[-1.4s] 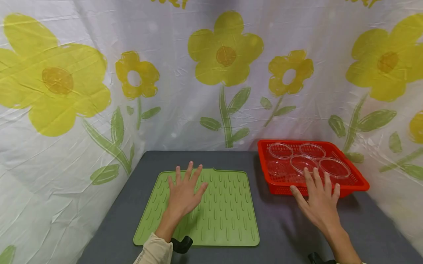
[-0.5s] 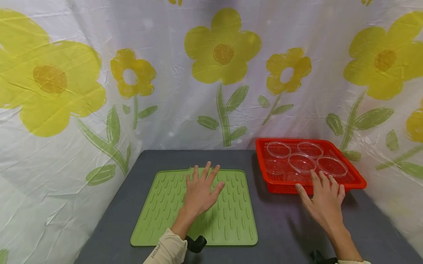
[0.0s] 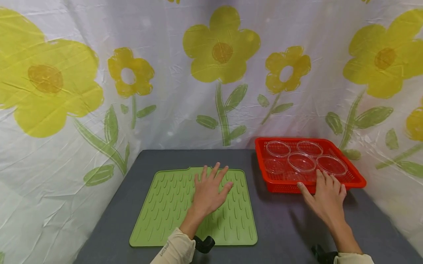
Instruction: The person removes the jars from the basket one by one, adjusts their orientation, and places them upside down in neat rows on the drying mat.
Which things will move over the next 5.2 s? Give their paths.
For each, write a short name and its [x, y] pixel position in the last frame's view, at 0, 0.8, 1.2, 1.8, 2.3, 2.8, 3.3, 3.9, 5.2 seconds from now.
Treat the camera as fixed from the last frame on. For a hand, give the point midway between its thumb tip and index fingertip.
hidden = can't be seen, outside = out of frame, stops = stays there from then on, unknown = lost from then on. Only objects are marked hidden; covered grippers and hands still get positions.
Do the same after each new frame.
clear plastic jar: [297, 169] [297, 169] [297, 169] [297, 169] [297, 169] [298, 168] [299, 167] [299, 166] [300, 159]
left hand: [226, 174] [241, 178] [245, 180] [254, 182] [256, 184] [256, 186] [257, 184] [259, 184] [256, 181]
right hand: [303, 176] [305, 167] [301, 163] [299, 163] [299, 161] [298, 161] [299, 160] [299, 157] [300, 152]

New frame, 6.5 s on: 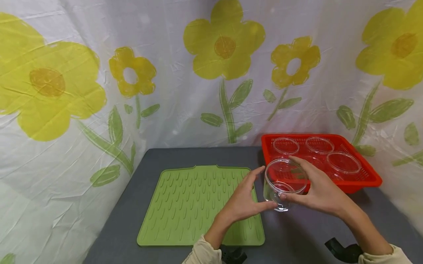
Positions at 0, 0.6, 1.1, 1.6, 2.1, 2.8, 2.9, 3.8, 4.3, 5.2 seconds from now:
clear plastic jar: [284, 183] [277, 191] [270, 191] [265, 191] [267, 194] [265, 205] [265, 205] [263, 207] [260, 198] [254, 188]
left hand: [267, 184] [269, 188] [261, 188] [253, 186] [251, 188] [252, 192] [252, 192] [257, 196] [243, 186] [231, 179]
right hand: [279, 177] [273, 183] [270, 185] [267, 191] [267, 196] [263, 207] [263, 208] [262, 208] [267, 195] [263, 182]

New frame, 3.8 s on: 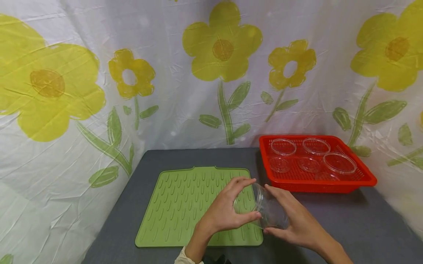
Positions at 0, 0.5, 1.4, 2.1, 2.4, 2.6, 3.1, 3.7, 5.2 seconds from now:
clear plastic jar: [261, 206] [258, 198] [252, 188] [246, 186] [246, 186] [246, 187] [246, 182] [243, 182] [234, 183]
left hand: [255, 196] [242, 186] [229, 179] [238, 185] [241, 189] [240, 189] [236, 185] [230, 185] [168, 203]
right hand: [260, 208] [264, 195] [261, 182] [254, 180] [251, 182] [249, 182] [251, 178] [245, 181] [233, 178]

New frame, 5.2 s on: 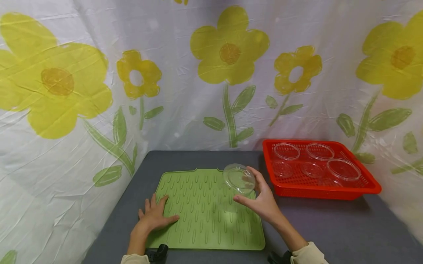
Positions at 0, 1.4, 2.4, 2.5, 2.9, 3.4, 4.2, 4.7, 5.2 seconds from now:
clear plastic jar: [238, 186] [201, 181] [185, 178] [183, 179] [181, 178] stops
right hand: [237, 181] [200, 171] [185, 170] [183, 169] [181, 170] [179, 169] [181, 169] [184, 170] [193, 171]

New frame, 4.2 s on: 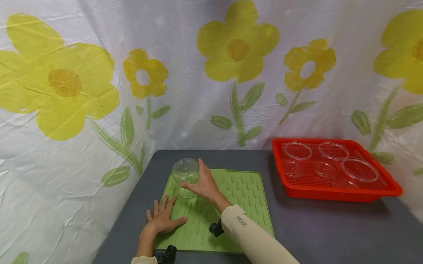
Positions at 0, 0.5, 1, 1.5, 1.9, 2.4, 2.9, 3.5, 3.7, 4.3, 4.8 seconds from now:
right hand: [188, 170] [192, 170] [201, 172] [211, 176] [217, 179] [233, 180] [251, 181] [274, 177] [289, 174] [336, 170] [358, 168]

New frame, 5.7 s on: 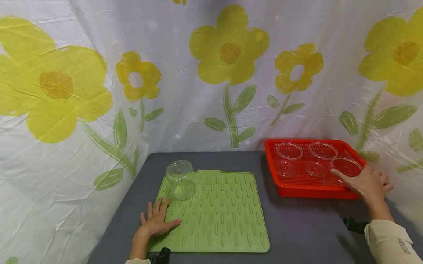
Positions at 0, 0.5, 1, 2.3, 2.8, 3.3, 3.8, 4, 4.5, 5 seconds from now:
clear plastic jar: [342, 175] [343, 174] [345, 169] [339, 167] [328, 167] [310, 170] [286, 180] [280, 184] [268, 191] [258, 197]
right hand: [346, 170] [345, 169] [349, 159] [340, 155] [329, 156] [310, 160] [285, 171] [278, 174] [263, 182] [255, 189]

